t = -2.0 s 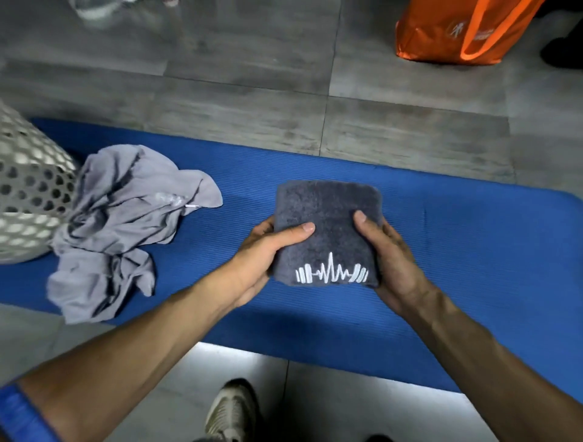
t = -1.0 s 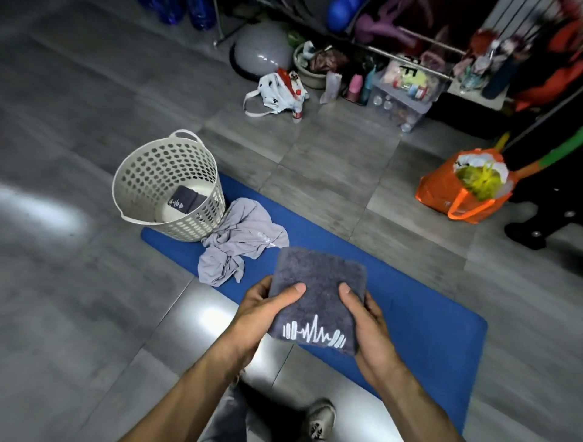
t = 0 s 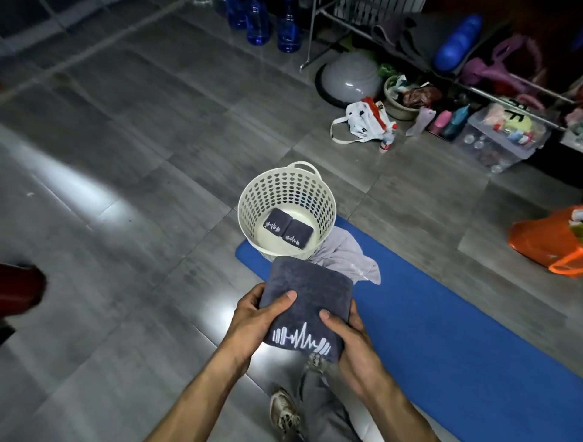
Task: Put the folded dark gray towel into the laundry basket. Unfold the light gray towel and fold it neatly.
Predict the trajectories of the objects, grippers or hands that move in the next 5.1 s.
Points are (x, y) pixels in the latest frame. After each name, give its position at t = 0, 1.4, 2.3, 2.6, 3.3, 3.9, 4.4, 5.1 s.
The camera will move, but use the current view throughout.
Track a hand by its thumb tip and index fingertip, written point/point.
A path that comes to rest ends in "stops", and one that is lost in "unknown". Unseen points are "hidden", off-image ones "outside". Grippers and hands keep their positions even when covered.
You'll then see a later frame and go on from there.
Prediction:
folded dark gray towel: (306, 308) (276, 222) (271, 240) stops
left hand: (295, 294)/(290, 287) (272, 214)/(270, 215) (272, 241)/(273, 237) (275, 229)/(273, 223) (290, 175)/(288, 164) (284, 210)/(288, 185) (278, 271)/(289, 234) (415, 439)/(417, 380)
right hand: (312, 315)/(322, 288) (280, 227)/(283, 221) (272, 246)/(275, 250) (274, 236)/(280, 239) (303, 210)/(309, 199) (296, 250)/(309, 230) (296, 339)/(332, 326) outside

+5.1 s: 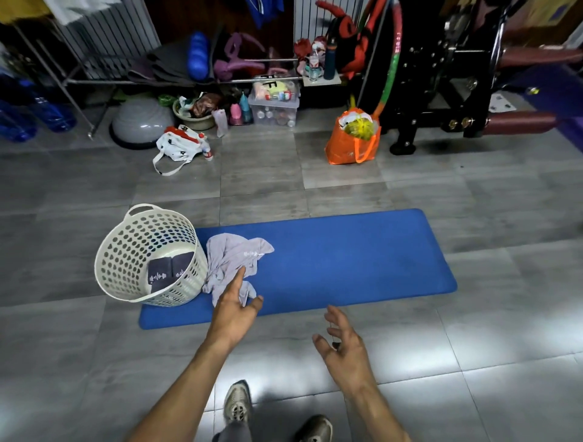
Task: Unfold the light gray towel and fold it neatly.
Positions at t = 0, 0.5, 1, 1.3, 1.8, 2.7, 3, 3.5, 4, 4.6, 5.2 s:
light gray towel with logo: (232, 266) (232, 266) (232, 266) (232, 266) (232, 266) (233, 278) (241, 275) (283, 267) (312, 263) (344, 263) (333, 261)
left hand: (260, 298)/(245, 268) (292, 249)/(275, 229) (318, 213)/(302, 193) (332, 215)/(314, 198) (322, 248)/(309, 236) (258, 267)/(253, 264) (260, 263)/(262, 263) (308, 260)/(310, 258) (345, 264)/(339, 258) (321, 260)/(317, 259) (332, 252)/(329, 253)
right hand: (316, 339)/(327, 307) (335, 270)/(341, 246) (339, 227)/(343, 211) (359, 226)/(361, 212) (343, 258)/(343, 245) (300, 276)/(294, 267) (303, 277)/(296, 268) (316, 271)/(312, 261) (344, 261)/(347, 267) (377, 234)/(380, 239) (342, 262)/(339, 248)

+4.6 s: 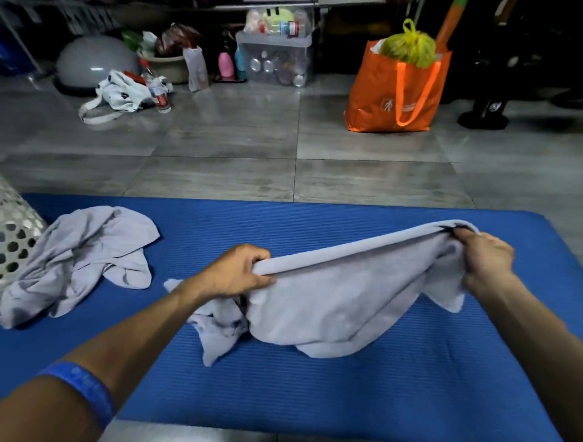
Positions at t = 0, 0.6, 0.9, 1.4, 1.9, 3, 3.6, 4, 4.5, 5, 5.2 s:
light gray towel with logo: (337, 296) (290, 282) (303, 286) (363, 286) (332, 284) (277, 298) (289, 281) (293, 277) (297, 277) (311, 239) (309, 243)
left hand: (272, 279)/(257, 273) (297, 250)/(280, 247) (280, 258)/(265, 239) (194, 275)/(205, 267) (275, 262)/(274, 251) (179, 275)/(189, 267) (265, 320)/(271, 284) (272, 313)/(280, 297) (298, 265)/(282, 266) (254, 198)/(245, 196) (229, 221)/(213, 219)
right hand: (456, 225)/(466, 238) (335, 296)/(331, 251) (345, 230)/(357, 234) (392, 212)/(393, 226) (325, 214)/(332, 240) (381, 250)/(388, 254) (328, 373)/(324, 345) (351, 321)/(351, 324) (353, 283)/(358, 276) (420, 222)/(411, 212) (458, 214)/(445, 211)

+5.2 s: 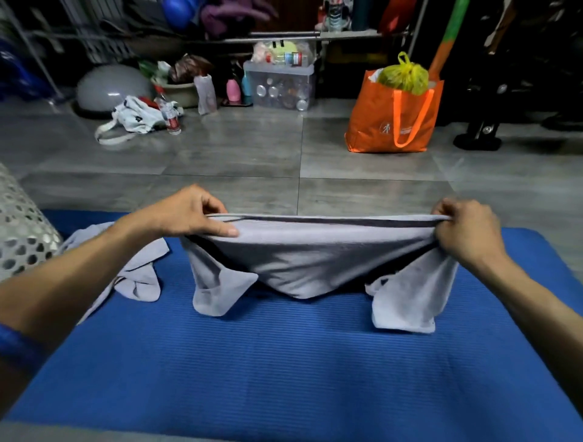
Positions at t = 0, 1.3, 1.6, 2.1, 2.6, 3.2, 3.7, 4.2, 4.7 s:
light gray towel with logo: (314, 255) (351, 188) (336, 282) (325, 312) (330, 308) (335, 308) (361, 321) (370, 310) (375, 299)
left hand: (241, 235)/(225, 233) (212, 218)/(218, 217) (237, 323)/(234, 325) (305, 333)/(309, 324) (415, 376)/(409, 343) (423, 376)/(423, 370) (456, 380)/(447, 383) (426, 344)/(434, 309) (426, 342)/(437, 305)
right hand: (451, 229)/(439, 226) (484, 232)/(464, 215) (470, 334)/(458, 320) (490, 353)/(510, 345) (522, 358)/(528, 349) (509, 343)/(511, 355) outside (460, 292)/(458, 283) (458, 280)/(459, 268)

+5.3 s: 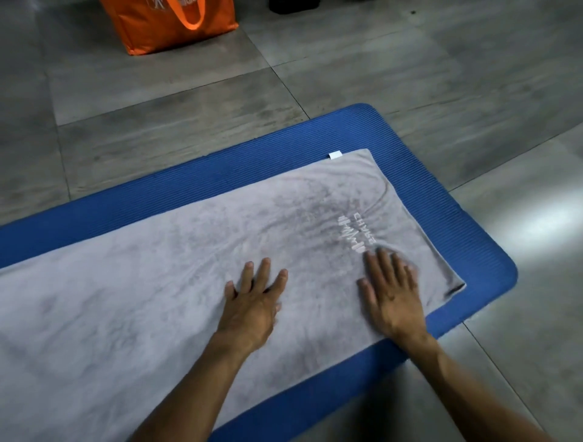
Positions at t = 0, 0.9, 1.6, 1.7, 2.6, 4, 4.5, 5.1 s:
light gray towel with logo: (200, 301) (173, 343) (13, 408) (12, 404) (50, 395) (44, 370) (136, 349) (157, 334)
left hand: (279, 308)/(287, 273) outside outside outside outside outside outside (183, 389)/(212, 334)
right hand: (369, 280)/(377, 252) outside outside outside outside outside outside (316, 349)/(316, 315)

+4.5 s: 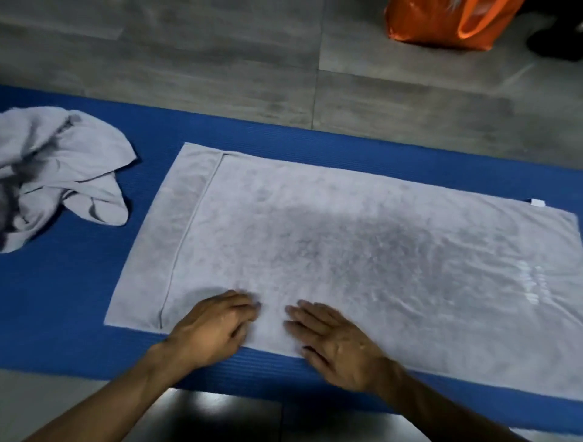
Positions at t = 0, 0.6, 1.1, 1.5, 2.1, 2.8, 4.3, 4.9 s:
light gray towel with logo: (351, 264) (383, 264) (371, 269) (388, 248) (391, 243) (391, 261) (330, 268) (286, 261)
left hand: (244, 327)/(256, 316) (432, 317)/(459, 292) (445, 299)/(454, 274) (442, 286)/(465, 249) (438, 283)/(467, 246) (446, 294)/(467, 267) (189, 297)/(177, 279) (174, 293)/(170, 287)
right hand: (303, 344)/(291, 311) (492, 362)/(488, 335) (538, 340)/(550, 319) (503, 255)/(509, 236) (541, 228)/(556, 218) outside (225, 219)/(219, 193) (205, 175)/(219, 161)

